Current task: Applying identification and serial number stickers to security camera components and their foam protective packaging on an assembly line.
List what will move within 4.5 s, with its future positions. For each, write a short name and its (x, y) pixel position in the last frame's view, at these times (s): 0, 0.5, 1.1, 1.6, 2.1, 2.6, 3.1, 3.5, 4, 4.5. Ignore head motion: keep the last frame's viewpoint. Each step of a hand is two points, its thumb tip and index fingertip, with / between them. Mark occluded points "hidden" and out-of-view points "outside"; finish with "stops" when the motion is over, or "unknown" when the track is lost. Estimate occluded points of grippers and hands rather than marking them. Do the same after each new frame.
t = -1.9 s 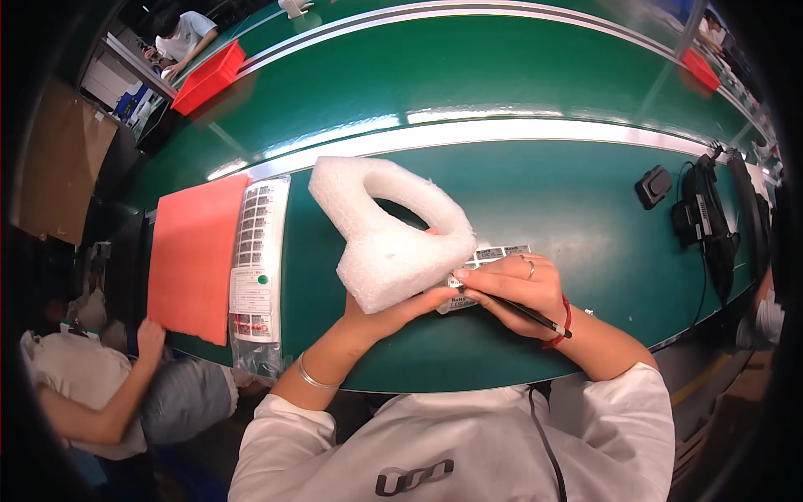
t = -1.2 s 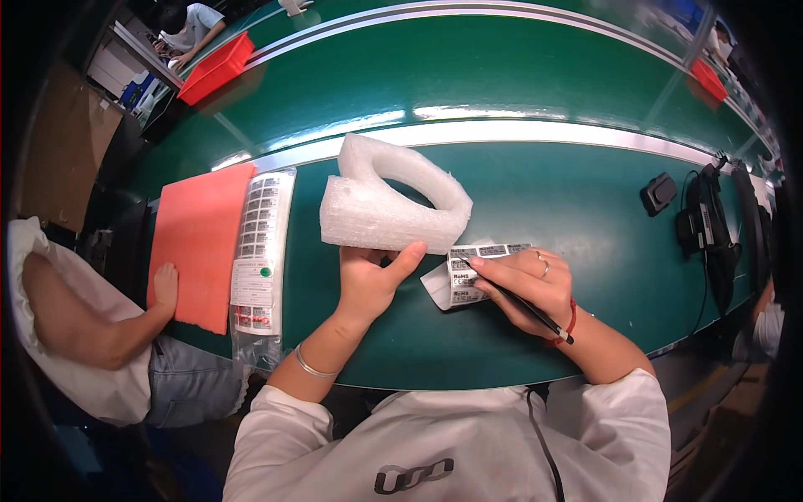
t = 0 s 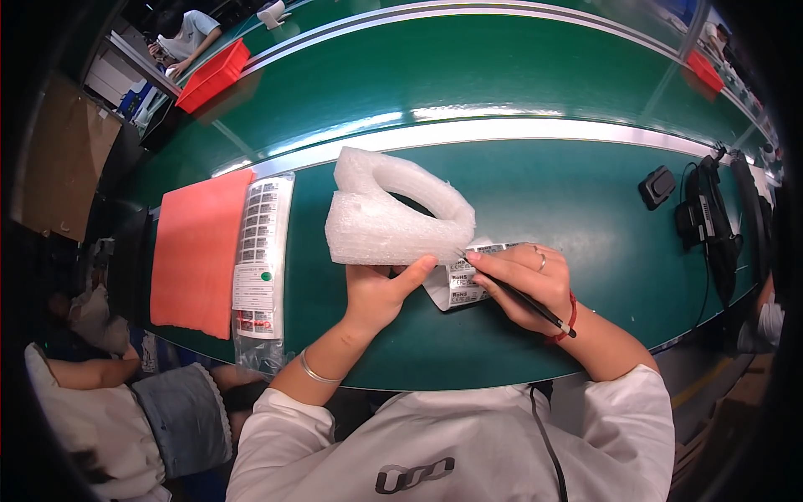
white foam packaging ring: (397, 213) (402, 225) (405, 218) (428, 166) (462, 175) hidden hidden hidden (434, 202) (481, 121)
black tweezers: (522, 296) (523, 300) (523, 290) (540, 247) hidden hidden hidden hidden hidden (568, 215)
left hand: (432, 262)/(405, 218) (436, 271)/(416, 230) (454, 279)/(432, 233) (421, 294)/(417, 277) outside unknown
right hand: (479, 275)/(472, 258) (478, 278)/(471, 260) (491, 269)/(480, 256) (513, 225)/(503, 208) (526, 229)/(521, 213) unknown

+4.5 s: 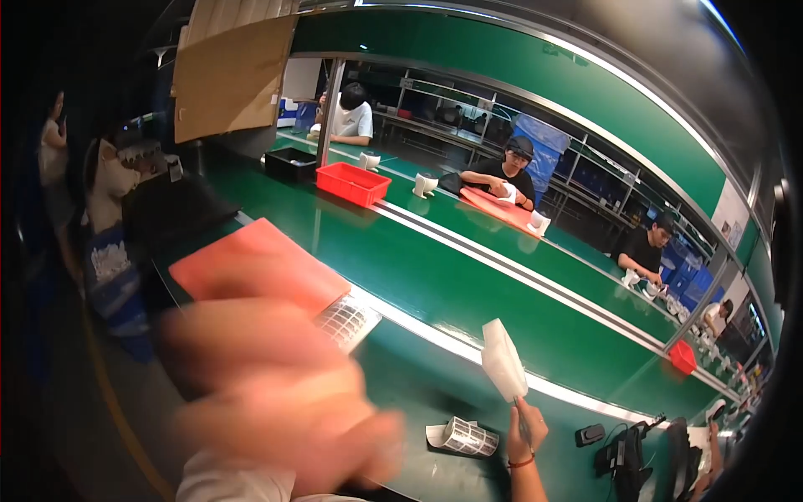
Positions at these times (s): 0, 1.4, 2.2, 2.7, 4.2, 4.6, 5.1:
white foam packaging ring: (503, 360) (476, 380) (483, 382) (484, 375) (485, 359) (478, 358) (459, 386)
black tweezers: (523, 424) (508, 444) (496, 448) (503, 437) (512, 411) (505, 420) (506, 437)
left hand: (381, 485)/(236, 444) (459, 417)/(474, 408) (453, 405)/(465, 376) (452, 396)/(443, 376) (453, 400)/(451, 374) (445, 392)/(443, 367) (446, 391)/(447, 372)
right hand: (514, 409)/(517, 398) (497, 428)/(498, 416) (486, 432)/(486, 421) (488, 427)/(495, 411) (513, 417)/(512, 414) (513, 416)/(497, 421) (509, 428)/(492, 439)

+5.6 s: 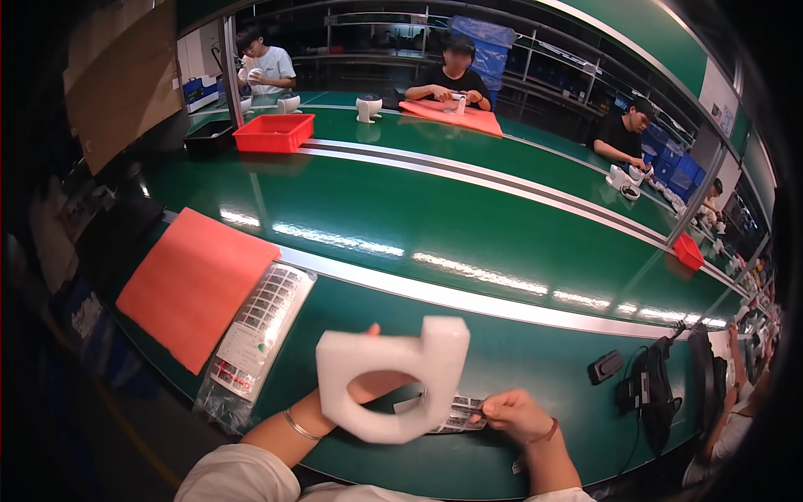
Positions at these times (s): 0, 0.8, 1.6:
white foam packaging ring: (394, 379) (417, 324) (448, 294)
black tweezers: (465, 409) (489, 371) (500, 362)
left hand: (377, 327)/(424, 343) (346, 315)/(404, 295) (423, 351)/(422, 330)
right hand: (483, 408)/(472, 418) (489, 382)/(490, 373) (499, 374)/(503, 363)

